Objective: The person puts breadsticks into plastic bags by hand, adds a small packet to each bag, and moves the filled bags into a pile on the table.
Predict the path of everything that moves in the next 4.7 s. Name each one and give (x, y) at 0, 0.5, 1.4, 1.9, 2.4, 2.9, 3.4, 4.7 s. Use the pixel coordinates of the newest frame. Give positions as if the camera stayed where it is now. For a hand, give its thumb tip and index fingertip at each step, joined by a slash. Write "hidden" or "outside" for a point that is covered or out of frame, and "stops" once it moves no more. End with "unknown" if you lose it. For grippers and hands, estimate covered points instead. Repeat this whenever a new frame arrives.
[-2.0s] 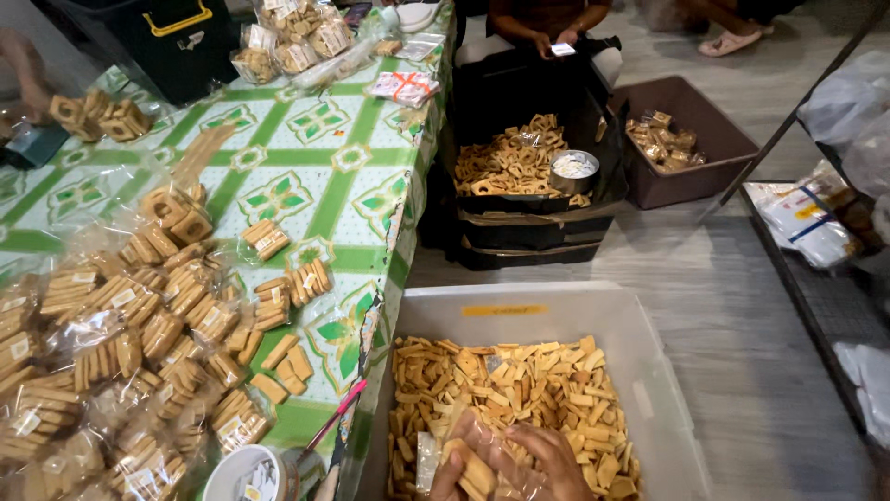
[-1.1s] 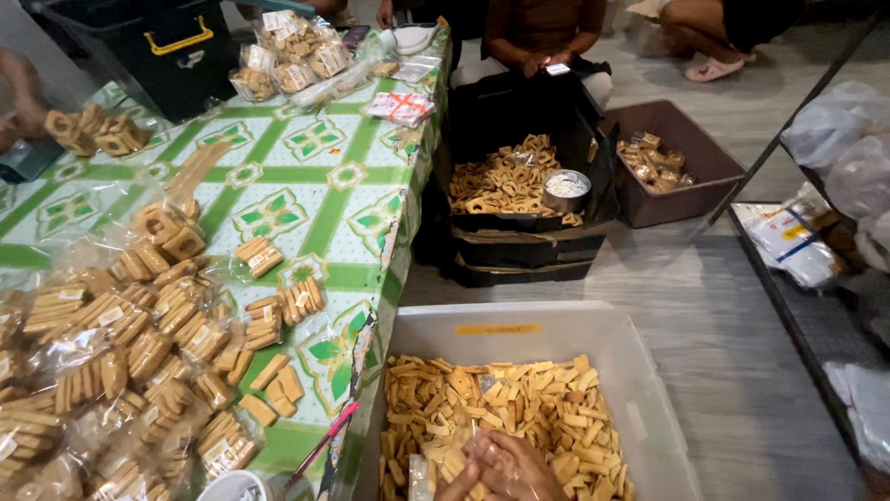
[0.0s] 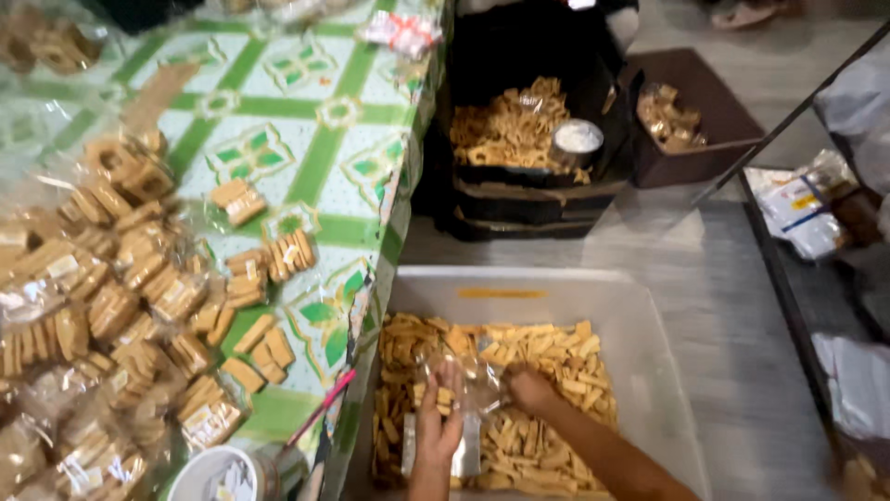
golden breadstick: hidden (532, 398) (495, 393) (480, 393) hidden hidden hidden hidden
left hand: (429, 379)/(442, 367) (417, 388)/(434, 372) (413, 388)/(423, 369) (419, 389)/(433, 370) (445, 394)/(454, 375) (446, 394)/(456, 377) (432, 388)/(439, 380) (418, 393)/(427, 376)
right hand: (508, 396)/(503, 389) (552, 399)/(545, 386) (512, 401)/(510, 394) (494, 407)/(495, 399) (467, 416)/(453, 391) (464, 412)/(451, 389) (505, 403)/(505, 396) (532, 399)/(532, 383)

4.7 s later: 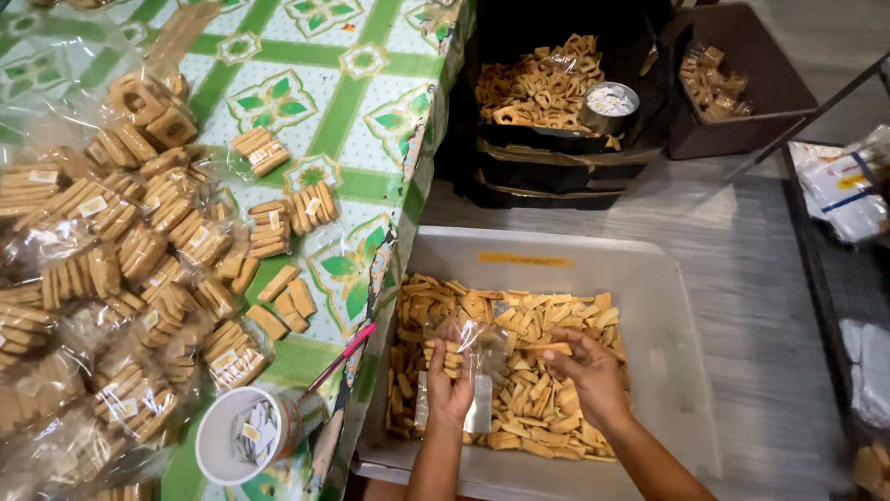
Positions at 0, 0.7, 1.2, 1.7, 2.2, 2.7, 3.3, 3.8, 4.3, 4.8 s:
clear plastic bag of breadsticks: (464, 349) (463, 349) (465, 356) (471, 354) (499, 383) (534, 456) (533, 454) (525, 458) (524, 442) (510, 444)
golden breadstick: (545, 348) (515, 330) (471, 345) (463, 335) (486, 359) (503, 434) (503, 429) (497, 445) (491, 424) (482, 424)
left hand: (436, 344)/(446, 329) (428, 342)/(438, 330) (440, 346)/(453, 331) (459, 348)/(469, 341) (475, 376)/(491, 357) (508, 456)/(497, 372) (510, 447)/(507, 387) (511, 455)/(480, 371) (489, 433)/(482, 375) (481, 434)/(474, 386)
right hand: (549, 355)/(550, 340) (525, 340)/(527, 335) (481, 352)/(481, 338) (478, 346)/(481, 333) (508, 389)/(511, 377) (539, 450)/(551, 434) (532, 439)/(549, 434) (527, 448)/(546, 443) (536, 468)/(515, 449) (513, 468)/(487, 448)

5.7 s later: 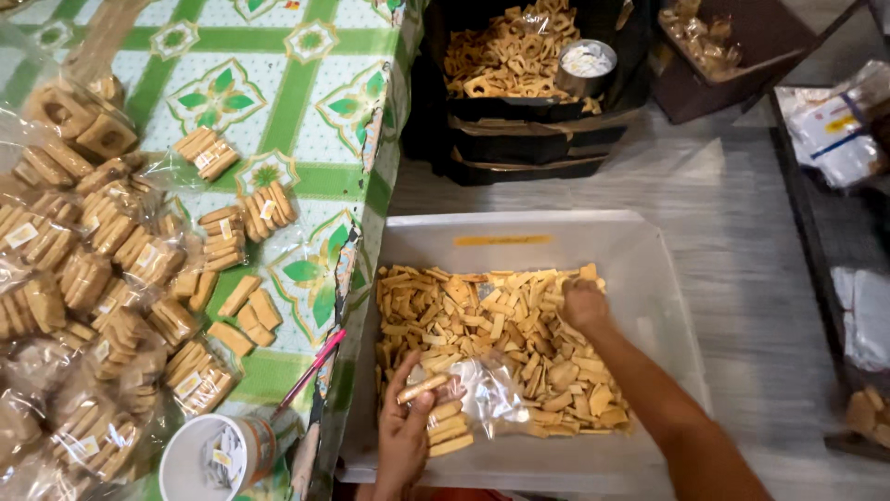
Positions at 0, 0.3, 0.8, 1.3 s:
clear plastic bag of breadsticks: (466, 404) (478, 403) (497, 408) (505, 410)
golden breadstick: (423, 388) (437, 380) (451, 377) (460, 377)
golden breadstick: hidden (544, 310) (569, 377) (570, 366)
left hand: (426, 394)/(415, 358) (434, 384)/(432, 352) (449, 381)/(453, 343) (458, 384)/(463, 345)
right hand: (562, 307)/(569, 289) (549, 319)/(555, 315) (582, 384)/(583, 371) (585, 380)/(596, 373)

